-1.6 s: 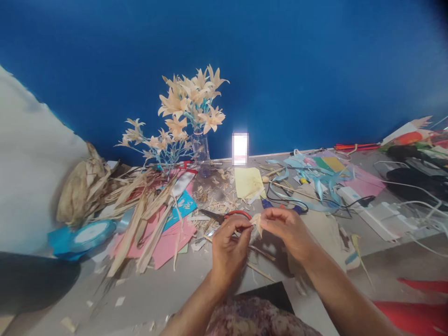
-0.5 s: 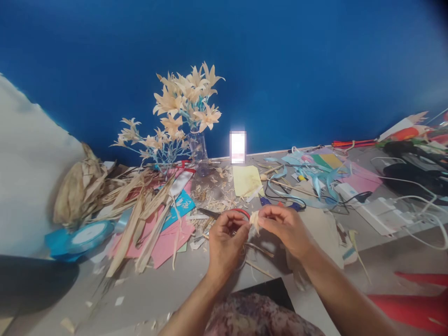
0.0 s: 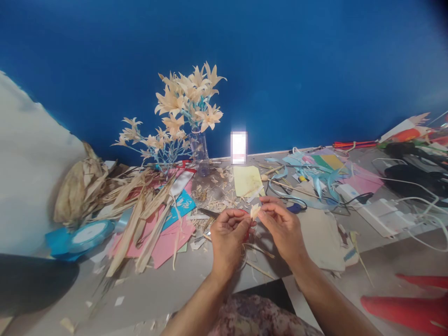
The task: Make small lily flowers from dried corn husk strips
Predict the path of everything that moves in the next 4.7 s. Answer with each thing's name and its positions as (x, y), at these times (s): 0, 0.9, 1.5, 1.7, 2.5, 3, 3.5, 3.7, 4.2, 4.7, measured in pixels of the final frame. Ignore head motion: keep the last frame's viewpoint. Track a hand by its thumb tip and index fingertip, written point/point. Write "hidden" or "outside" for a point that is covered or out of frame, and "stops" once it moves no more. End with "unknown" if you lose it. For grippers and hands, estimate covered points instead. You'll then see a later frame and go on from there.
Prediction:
left hand: (253, 217)/(243, 216) (255, 220)/(244, 216) (251, 217)/(239, 216) (251, 218)/(239, 216) (249, 225)/(246, 221) (247, 224)/(245, 222) (249, 226)/(248, 222) (251, 225)/(249, 224) (252, 225)/(251, 226) (251, 224)/(248, 228)
right hand: (260, 212)/(259, 215) (261, 212)/(260, 216) (262, 216)/(261, 218) (255, 216)/(256, 219) (254, 223)/(246, 219) (262, 219)/(257, 225) (260, 220)/(257, 228) (259, 219)/(257, 227) (257, 221)/(256, 231) (254, 222)/(250, 230)

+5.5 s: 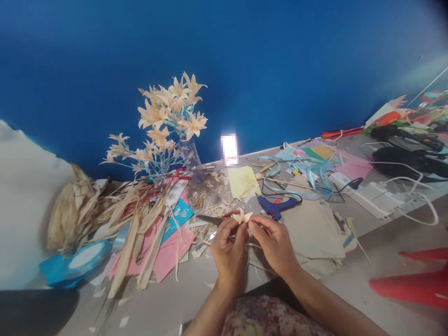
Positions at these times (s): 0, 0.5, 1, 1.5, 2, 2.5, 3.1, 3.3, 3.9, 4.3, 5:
small corn husk lily flower: (242, 217) (242, 217) (240, 216) (248, 226) (245, 223) (232, 210) (219, 204) (217, 203) (232, 212) stops
left hand: (243, 222)/(247, 222) (237, 223)/(243, 223) (238, 224)/(243, 227) (248, 230)/(251, 232) (245, 226)/(248, 225) (229, 215)/(234, 213) (220, 209)/(221, 216) (218, 206)/(220, 211) (229, 215)/(230, 222) (230, 214)/(229, 219) (235, 216)/(232, 219)
right hand: (250, 223)/(244, 227) (246, 225)/(241, 223) (250, 226)/(245, 220) (255, 228)/(251, 230) (253, 228)/(248, 227) (243, 218)/(236, 213) (246, 187)/(254, 202) (245, 195)/(245, 205) (237, 211)/(242, 220) (238, 212)/(242, 220) (237, 213)/(239, 218)

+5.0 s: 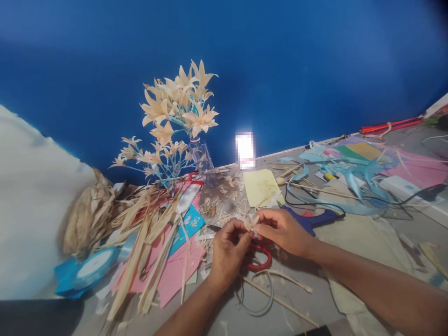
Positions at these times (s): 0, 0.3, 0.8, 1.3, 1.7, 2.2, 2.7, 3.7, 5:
small corn husk lily flower: (251, 225) (251, 227) (250, 226) (252, 229) (250, 233) (252, 228) (252, 229) (224, 210) (207, 205)
left hand: (253, 232)/(249, 235) (255, 232)/(252, 237) (256, 232)/(252, 235) (252, 234)/(248, 239) (249, 234)/(248, 246) (234, 219)/(244, 227) (254, 231)/(252, 237) (233, 214)/(229, 223) (214, 209)/(213, 217)
right hand: (255, 228)/(258, 235) (259, 230)/(264, 237) (261, 230)/(266, 237) (259, 231)/(265, 239) (256, 234)/(263, 242) (257, 230)/(263, 237) (258, 229)/(264, 238) (275, 194)/(275, 193) (230, 186)/(234, 185)

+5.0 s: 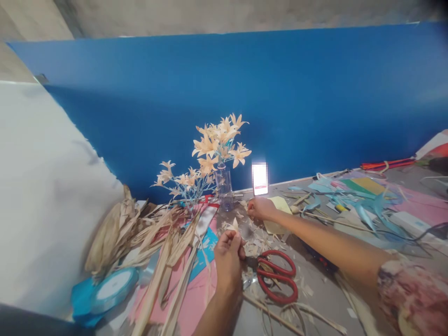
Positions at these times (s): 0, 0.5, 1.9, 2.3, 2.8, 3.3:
small corn husk lily flower: (233, 226) (232, 226) (249, 235) (248, 233) (253, 239) (259, 242)
single corn husk petal: hidden (247, 224) (271, 244) (270, 251) (273, 251) (270, 243)
left hand: (240, 231)/(238, 239) (242, 230)/(241, 237) (260, 238)/(253, 248) (262, 240)/(255, 246) (266, 243)/(258, 250) (271, 247)/(264, 246)
right hand: (247, 210)/(251, 209) (247, 228)/(250, 233) (276, 241)/(277, 242) (271, 245)/(276, 253) (273, 245)/(278, 252) (272, 242)/(273, 246)

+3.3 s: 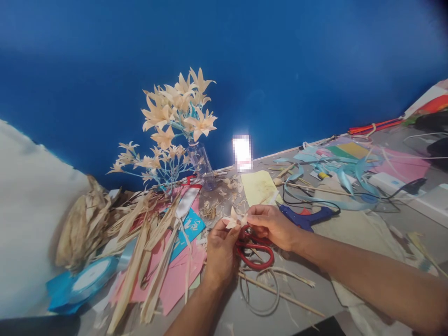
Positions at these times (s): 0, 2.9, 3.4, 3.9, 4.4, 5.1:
small corn husk lily flower: (232, 220) (222, 216) (234, 224) (231, 223) (237, 223) (236, 221)
single corn husk petal: (244, 220) (235, 217) (246, 225) (245, 225) (251, 229) (258, 232)
blue hot glue gun: (305, 219) (275, 227) (289, 224) (299, 221) (314, 223) (314, 223)
left hand: (244, 224)/(239, 223) (233, 218)/(226, 222) (243, 226)/(238, 234) (241, 225)/(236, 230) (246, 228)/(240, 232) (247, 231)/(242, 236)
right hand: (245, 219)/(249, 222) (278, 230)/(274, 226) unknown

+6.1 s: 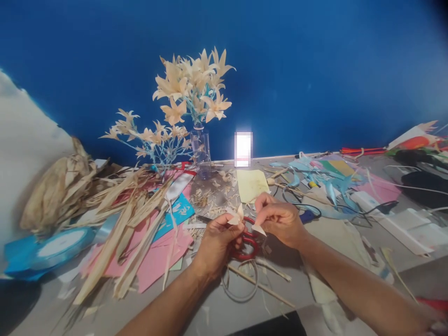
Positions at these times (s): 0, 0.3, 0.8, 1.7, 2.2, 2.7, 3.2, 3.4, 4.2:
single corn husk petal: (259, 229) (258, 235) (246, 213) (246, 224) (246, 230) (247, 227) (250, 226) (250, 227) (239, 228)
left hand: (248, 226)/(239, 227) (248, 225)/(240, 227) (250, 226)/(247, 228) (248, 226)/(247, 231) (235, 224)/(240, 226) (241, 225)/(241, 231) (245, 227)/(247, 230) (248, 229)/(247, 229) (245, 226)/(244, 228)
right hand: (255, 226)/(254, 228) (258, 228)/(256, 229) (250, 222)/(251, 226) (246, 221)/(249, 221) (250, 225)/(250, 226) (248, 236)/(251, 240) (254, 232)/(257, 237) (254, 232)/(257, 239) (252, 228)/(255, 232)

